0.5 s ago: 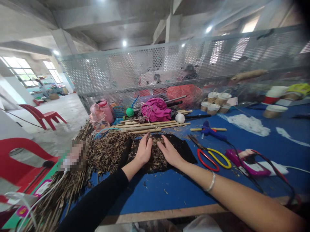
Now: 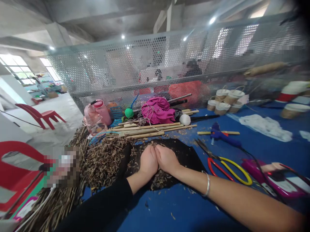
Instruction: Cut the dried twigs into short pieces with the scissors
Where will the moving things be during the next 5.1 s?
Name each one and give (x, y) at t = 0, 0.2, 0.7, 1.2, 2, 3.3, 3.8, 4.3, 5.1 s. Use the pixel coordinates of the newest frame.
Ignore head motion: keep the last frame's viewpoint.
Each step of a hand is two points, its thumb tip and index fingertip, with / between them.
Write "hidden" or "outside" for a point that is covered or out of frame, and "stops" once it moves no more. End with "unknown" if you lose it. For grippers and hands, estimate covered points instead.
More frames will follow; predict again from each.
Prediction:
scissors with red and yellow handles: (219, 164) (219, 164) (219, 164) (214, 161) (192, 193) (181, 190) (179, 187) (202, 200) (206, 160)
small pile of dried twig pieces: (158, 169) (157, 168) (160, 175) (158, 172) (158, 172) (158, 172) (158, 172) (158, 172) (158, 165)
left hand: (152, 147)/(155, 154) (151, 145)/(155, 151) (150, 153)/(149, 150) (147, 153)/(149, 150) (146, 153)/(148, 150) (152, 158)/(153, 159) (155, 162)/(155, 162) (146, 177)/(145, 177) (149, 132)/(153, 138)
right hand: (156, 148)/(156, 154) (156, 146)/(156, 152) (170, 147)/(167, 139) (212, 159)/(214, 153) (179, 193)/(173, 187) (171, 170)/(168, 188) (165, 170)/(165, 185) (190, 179)/(186, 197) (203, 161)/(203, 154)

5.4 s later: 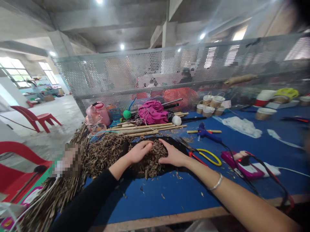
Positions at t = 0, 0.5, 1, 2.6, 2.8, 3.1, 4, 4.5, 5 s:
small pile of dried twig pieces: (153, 158) (152, 155) (152, 156) (157, 156) (154, 159) (156, 158) (151, 158) (154, 157) (147, 158)
left hand: (152, 144)/(154, 144) (153, 146)/(152, 150) (150, 141)/(150, 142) (148, 138)/(149, 138) (164, 153)/(162, 148) (161, 152)/(160, 148) (148, 144)/(151, 146) (147, 144)/(149, 146) (143, 146)/(147, 146)
right hand: (158, 162)/(159, 140) (153, 158)/(152, 153) (152, 153)/(151, 145) (169, 130)/(164, 132) unknown

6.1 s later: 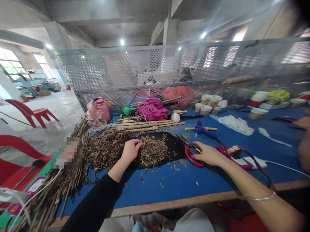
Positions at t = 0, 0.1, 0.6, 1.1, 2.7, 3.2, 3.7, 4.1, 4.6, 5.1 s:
scissors with red and yellow handles: (191, 150) (193, 150) (176, 169) (169, 165) hidden (183, 169) (167, 161) (175, 162) (197, 156) (201, 154)
left hand: (142, 143)/(143, 144) (141, 144)/(142, 144) (144, 144)/(145, 145) (147, 147)/(147, 150) (144, 141)/(143, 139) (147, 146)/(149, 142) (148, 149)/(151, 149) (145, 147)/(148, 145) (153, 159)/(144, 139) (153, 140)/(145, 134)
right hand: (194, 155)/(193, 144) (194, 153)/(192, 143) (166, 156)/(165, 168) (160, 152)/(160, 163) unknown

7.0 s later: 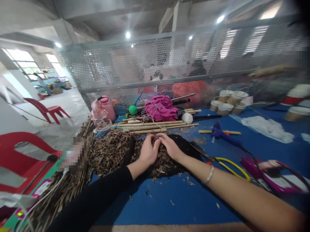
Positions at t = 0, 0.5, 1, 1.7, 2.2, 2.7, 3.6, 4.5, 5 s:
scissors with red and yellow handles: (220, 163) (220, 163) (220, 163) (211, 163) (210, 165) (209, 165) (178, 164) (181, 173) (177, 169)
left hand: (159, 143)/(156, 137) (155, 138)/(157, 144) (144, 131)/(150, 134) (147, 146)/(149, 145) (171, 148)/(167, 141) (162, 145)/(160, 140) (160, 149)/(160, 144) (153, 151)/(155, 149) (153, 153)/(157, 152)
right hand: (161, 141)/(156, 138) (158, 139)/(157, 143) (177, 138)/(172, 134) (214, 168)/(214, 159) (213, 167)/(215, 159) (211, 168)/(213, 156) (168, 161)/(175, 161) (169, 155)/(168, 174) (163, 157)/(168, 171)

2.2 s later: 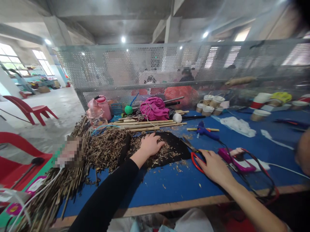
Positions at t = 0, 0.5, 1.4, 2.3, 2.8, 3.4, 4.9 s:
scissors with red and yellow handles: (196, 157) (195, 157) (169, 156) (172, 162) (169, 160) (181, 168) (168, 163)
small pile of dried twig pieces: (157, 153) (158, 150) (155, 152) (154, 149) (154, 149) (154, 150) (152, 148)
left hand: (164, 141)/(160, 137) (156, 139)/(154, 135) (154, 143)/(155, 139) (148, 145)/(150, 143) (149, 147)/(151, 146) (148, 154)/(144, 141) (146, 145)/(145, 141)
right hand: (198, 157)/(199, 151) (196, 157)/(198, 149) (161, 152)/(167, 153) (162, 146)/(161, 163) (157, 148)/(162, 161) (168, 150)/(168, 170) (155, 151)/(158, 162)

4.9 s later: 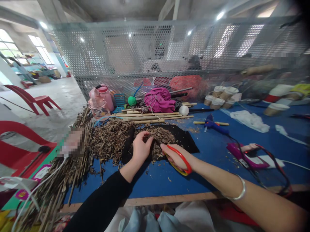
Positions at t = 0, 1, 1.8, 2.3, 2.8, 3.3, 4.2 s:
scissors with red and yellow handles: (173, 156) (179, 154) (172, 153) (176, 157) (198, 140) (190, 134) (194, 133)
left hand: (151, 137)/(150, 134) (147, 134)/(149, 132) (151, 139)/(153, 138) (146, 136)/(148, 135) (154, 160)/(146, 143) (148, 145)/(147, 139) (175, 139)/(175, 140)
right hand: (161, 144)/(164, 155) (170, 136)/(167, 153) (163, 137)/(162, 154) (166, 141)/(167, 157) (197, 128)/(184, 138) (193, 125)/(180, 130) (193, 125)/(184, 129)

